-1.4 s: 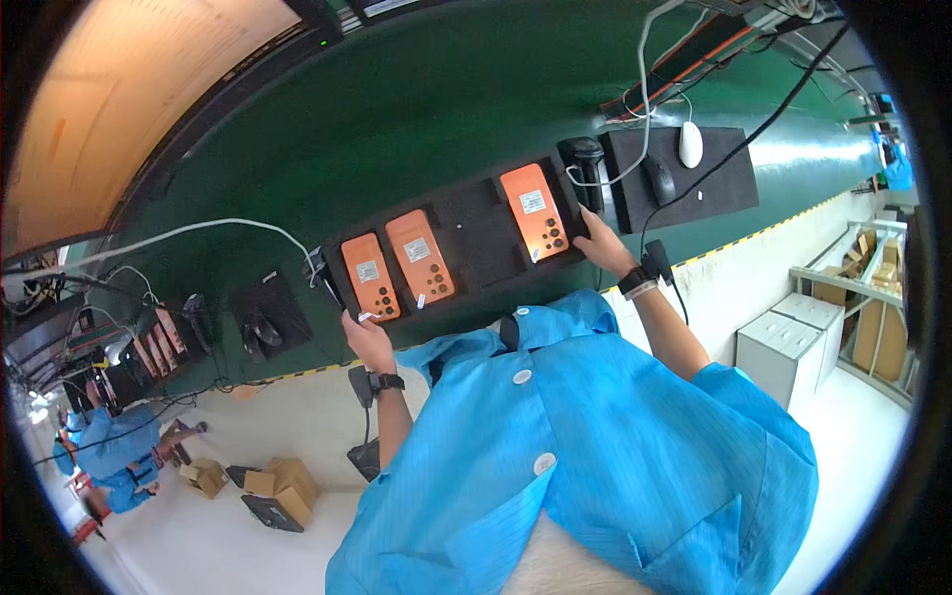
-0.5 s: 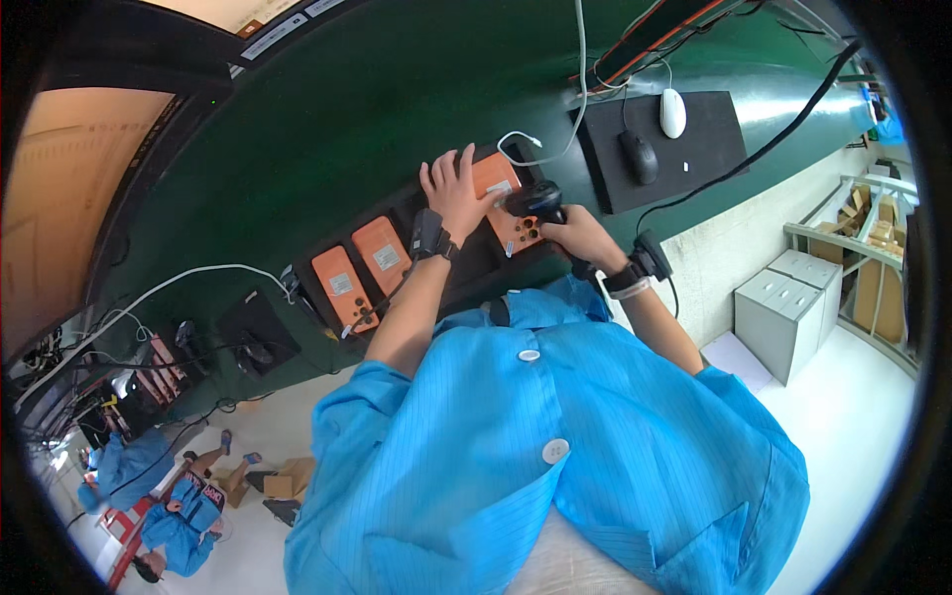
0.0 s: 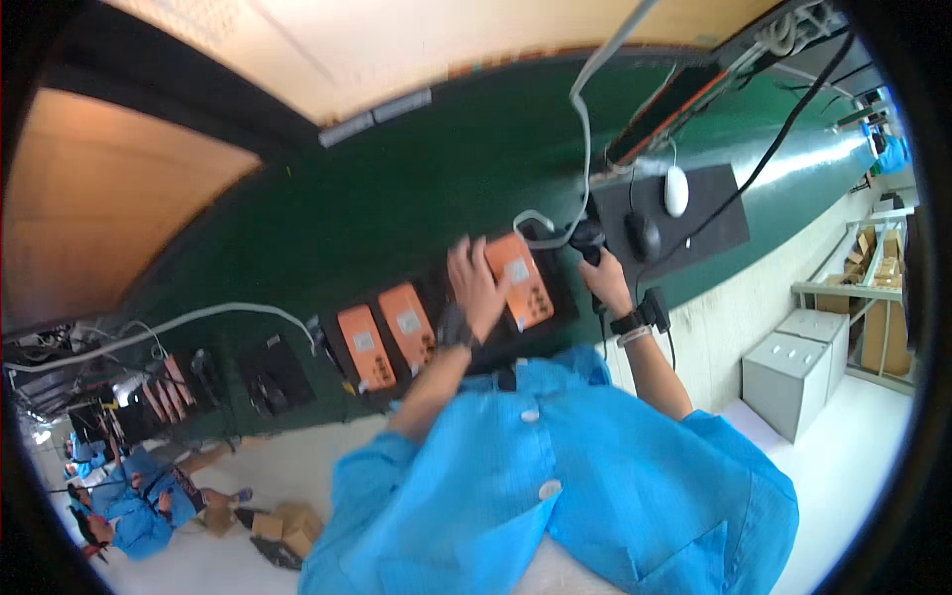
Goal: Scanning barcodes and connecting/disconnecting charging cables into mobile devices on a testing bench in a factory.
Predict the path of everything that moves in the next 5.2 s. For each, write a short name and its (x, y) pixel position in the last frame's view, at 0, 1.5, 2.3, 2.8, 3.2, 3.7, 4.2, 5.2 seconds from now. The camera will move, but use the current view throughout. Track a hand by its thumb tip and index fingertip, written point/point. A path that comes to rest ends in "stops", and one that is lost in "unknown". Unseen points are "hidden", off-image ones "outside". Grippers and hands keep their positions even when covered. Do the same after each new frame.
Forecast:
orange smartphone: (519, 280) (536, 291) (520, 282) (525, 271) stops
black barcode scanner: (589, 245) (571, 236) stops
black barcode scanner: (321, 342) (321, 342) (321, 342) (321, 342) (326, 336) (353, 360) (329, 339) (321, 339)
white charging cable: (585, 149) (594, 217) (507, 191) stops
white charging cable: (201, 312) (201, 312) (201, 312) (256, 270) (280, 260) (296, 253) (275, 236) (323, 181)
left hand: (511, 271)/(482, 244) (539, 282)/(538, 272) (381, 331)/(374, 327) (338, 348)/(331, 339) (340, 342)/(344, 343) (366, 371)/(370, 383) (345, 349)/(341, 350) (372, 314)/(352, 302)
right hand: (579, 263)/(588, 260) (532, 259)/(527, 257) (494, 247)/(489, 232) (357, 351)/(350, 337) (382, 326)/(368, 290) (388, 320)/(367, 291) (387, 318)/(378, 292) (402, 320)/(407, 316)

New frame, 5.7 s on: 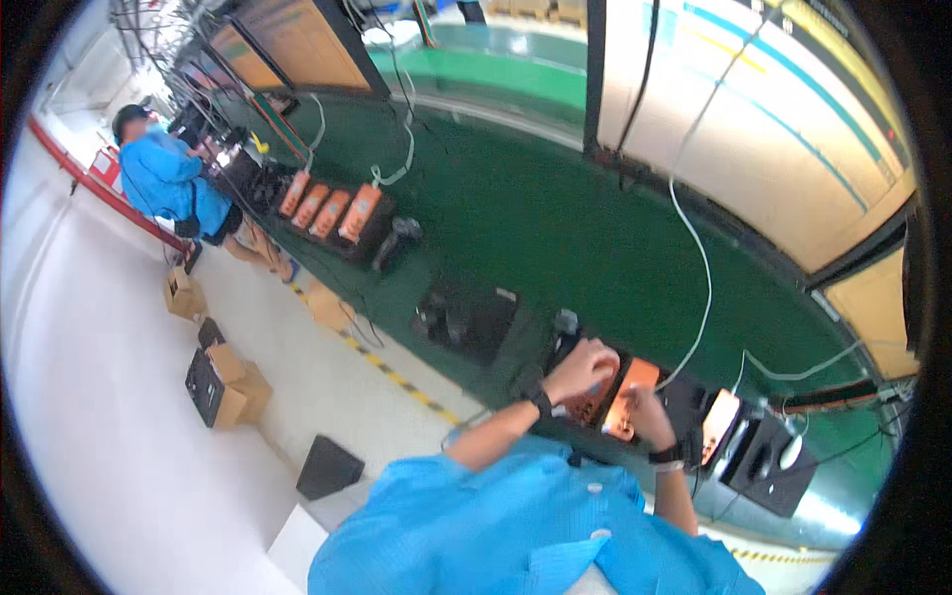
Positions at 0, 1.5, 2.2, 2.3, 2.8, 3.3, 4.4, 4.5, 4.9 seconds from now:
orange smartphone: (592, 393) (598, 362) stops
orange smartphone: (330, 213) (330, 213) (330, 213) (330, 213) (330, 213) (330, 213) (330, 213) (336, 215) (350, 231)
white charging cable: (704, 268) (656, 272) stops
white charging cable: (409, 149) (409, 149) (409, 149) (401, 175) (407, 190) (436, 206) (436, 206) (422, 202) (363, 159)
left hand: (612, 373)/(615, 363) (458, 401)/(458, 389) (293, 319)/(299, 320) (287, 309)/(294, 311) (340, 210)/(344, 189) (348, 220)/(357, 189) (343, 220)/(343, 205) (347, 215)/(345, 210) (358, 234)/(362, 228)
right hand: (627, 404)/(626, 395) (631, 350)/(639, 343) (329, 214)/(336, 212) (369, 188)/(380, 188) (389, 189)/(398, 199) (402, 243)/(418, 254) (421, 243)/(431, 255) (407, 246)/(409, 251) (355, 205)/(359, 211)

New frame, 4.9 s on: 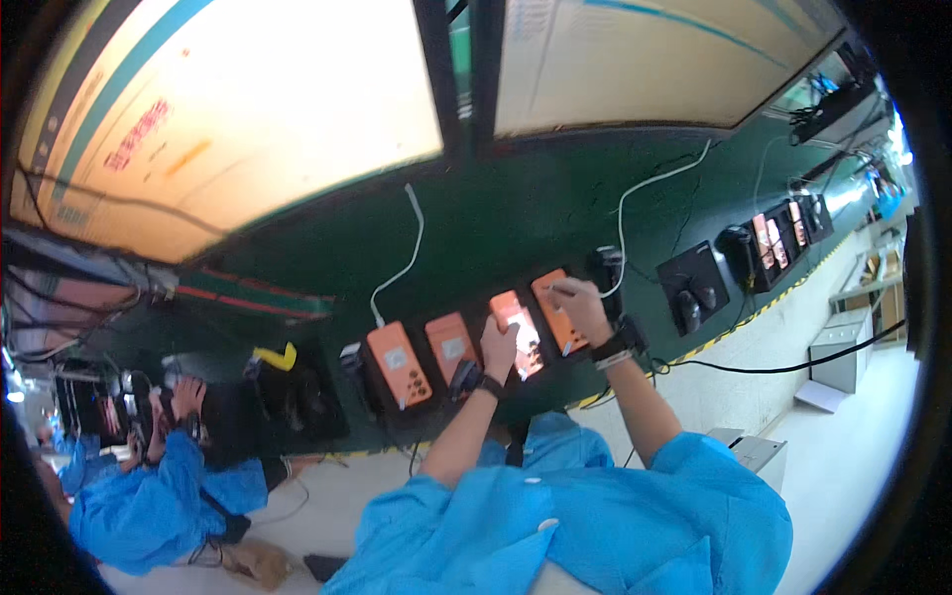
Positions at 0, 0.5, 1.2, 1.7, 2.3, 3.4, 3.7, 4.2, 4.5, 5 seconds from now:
orange smartphone: (516, 333) (528, 340) (522, 342) (496, 318) stops
black barcode scanner: (355, 370) (355, 370) (355, 370) (355, 370) (370, 359) (437, 371) (429, 373) (351, 363) stops
white charging cable: (620, 223) (612, 237) (608, 225) (581, 214) stops
white charging cable: (415, 253) (415, 253) (415, 253) (415, 253) (411, 262) (471, 235) (474, 226) (489, 219) (511, 227) (501, 228)
left hand: (516, 329)/(503, 320) (526, 335)/(525, 318) (526, 335)/(523, 318) (396, 380)/(397, 376) (384, 368)/(367, 366) (457, 384)/(453, 394) (447, 383)/(448, 394) (370, 364)/(352, 369) (371, 356)/(342, 352) (433, 359)/(407, 333)
right hand: (548, 297)/(552, 298) (527, 305)/(523, 306) (523, 310)/(523, 310) (439, 303)/(444, 287) (382, 309)/(396, 311) (460, 326)/(460, 312) (464, 321)/(462, 312) (460, 357)/(468, 340) (460, 341)/(473, 329) (468, 351)/(475, 338)

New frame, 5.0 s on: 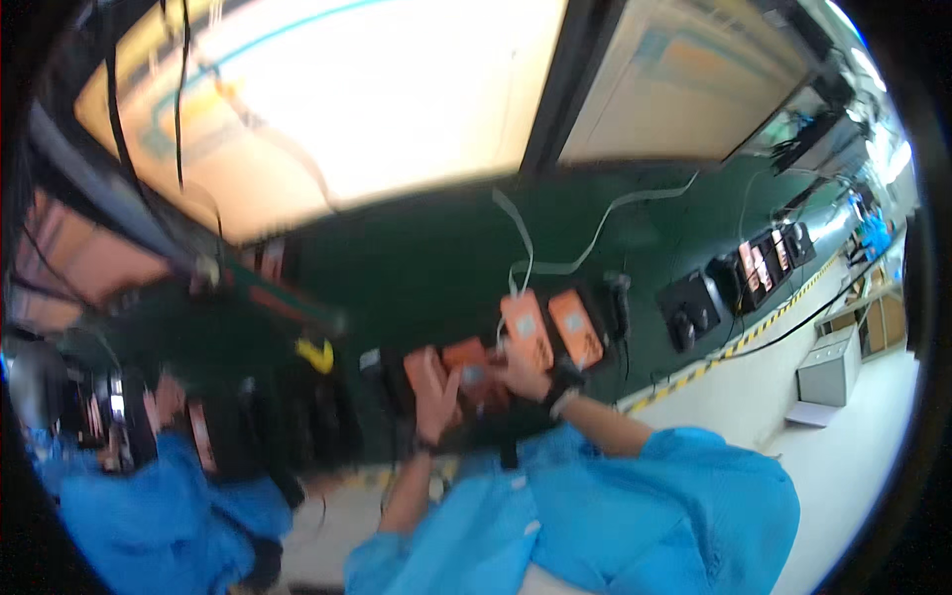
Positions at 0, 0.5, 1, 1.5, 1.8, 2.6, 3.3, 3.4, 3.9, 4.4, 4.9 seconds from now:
orange smartphone: (474, 375) (489, 380) (493, 381) (490, 369) (480, 355) stops
white charging cable: (528, 250) (532, 250) (526, 240) (533, 237) (527, 239) (521, 233) (515, 227) stops
black tray of four orange phones: (256, 265) (256, 265) (256, 265) (256, 265) (256, 265) (241, 266) (341, 289) (364, 295) (497, 330) (511, 368) (539, 355)
left hand: (457, 374)/(431, 349) (486, 373)/(482, 364) (497, 372)/(494, 362) (469, 364)/(453, 355) (424, 381)/(397, 373) (427, 382)/(403, 374) (422, 380)/(398, 372) (421, 379)/(398, 371) (363, 384)/(386, 361) (406, 451)/(395, 445) (528, 433)/(522, 429)
right hand: (487, 368)/(494, 356) (485, 351)/(480, 349) (498, 350)/(493, 348) (494, 338)/(489, 325) (467, 319)/(464, 299) (327, 251)/(327, 255) (446, 294)/(445, 287) (473, 308)/(468, 299) (652, 393)/(629, 359) (617, 351)/(609, 329) (634, 425)/(621, 427)

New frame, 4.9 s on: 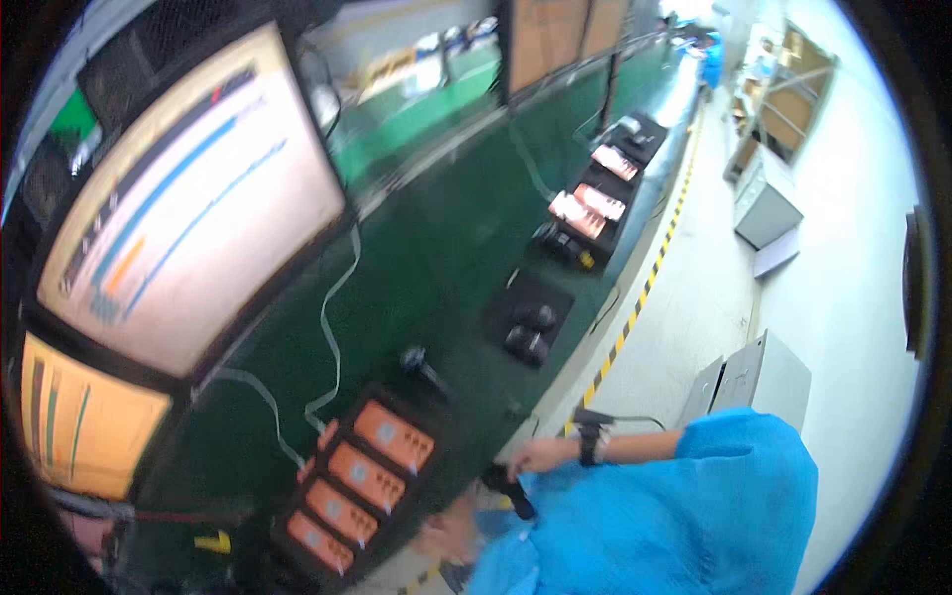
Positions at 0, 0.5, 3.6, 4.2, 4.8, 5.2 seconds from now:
white charging cable: hidden (587, 92) (587, 92) (587, 92) (600, 107) (593, 119)
left hand: (438, 518)/(432, 517) (579, 409)/(576, 410) (739, 80)/(740, 63) (610, 212)/(606, 214) (585, 209)/(566, 197) (588, 213)/(558, 198)
right hand: (519, 472)/(508, 479) (634, 373)/(624, 371) (636, 190)/(629, 193) (590, 170)/(586, 157) (593, 160)/(592, 163) (590, 163)/(591, 167)

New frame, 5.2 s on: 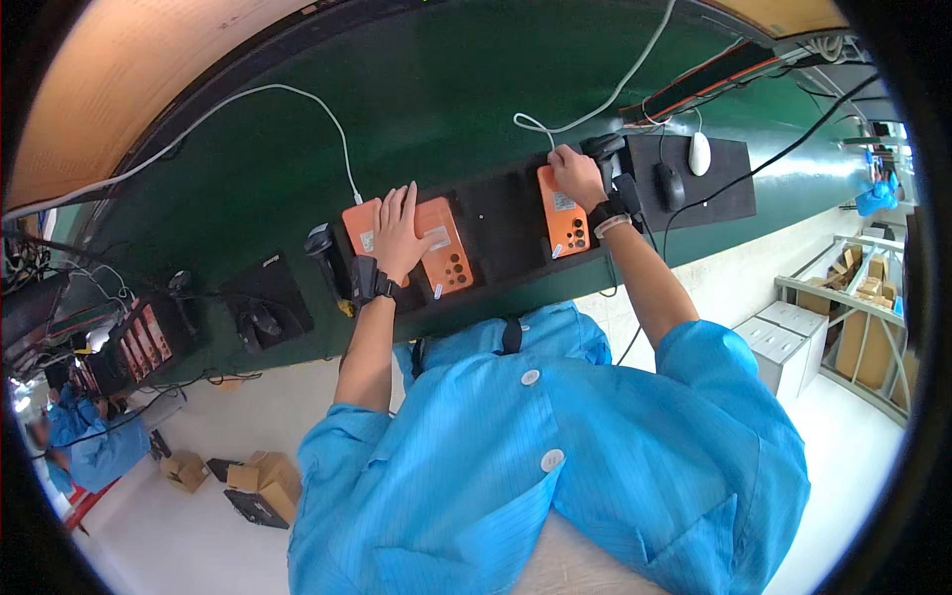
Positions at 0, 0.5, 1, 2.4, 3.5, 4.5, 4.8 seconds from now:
orange smartphone: (442, 247) (442, 247) (442, 247) (442, 247) (458, 259) (448, 244) (450, 236)
white charging cable: (610, 101) (651, 145) (699, 84) (699, 84) (596, 180) (541, 126) (541, 126)
left hand: (445, 235)/(414, 185) (444, 240)/(415, 190) (446, 234)/(417, 186) (452, 270)/(421, 246) (454, 251)/(456, 233) (406, 232)/(406, 222) (328, 275)/(323, 270)
right hand: (552, 155)/(556, 157) (611, 157)/(616, 157) (591, 177)/(616, 171) (601, 174)/(622, 168) (454, 227)/(451, 219) (447, 210)/(443, 197) (382, 213)/(384, 193)

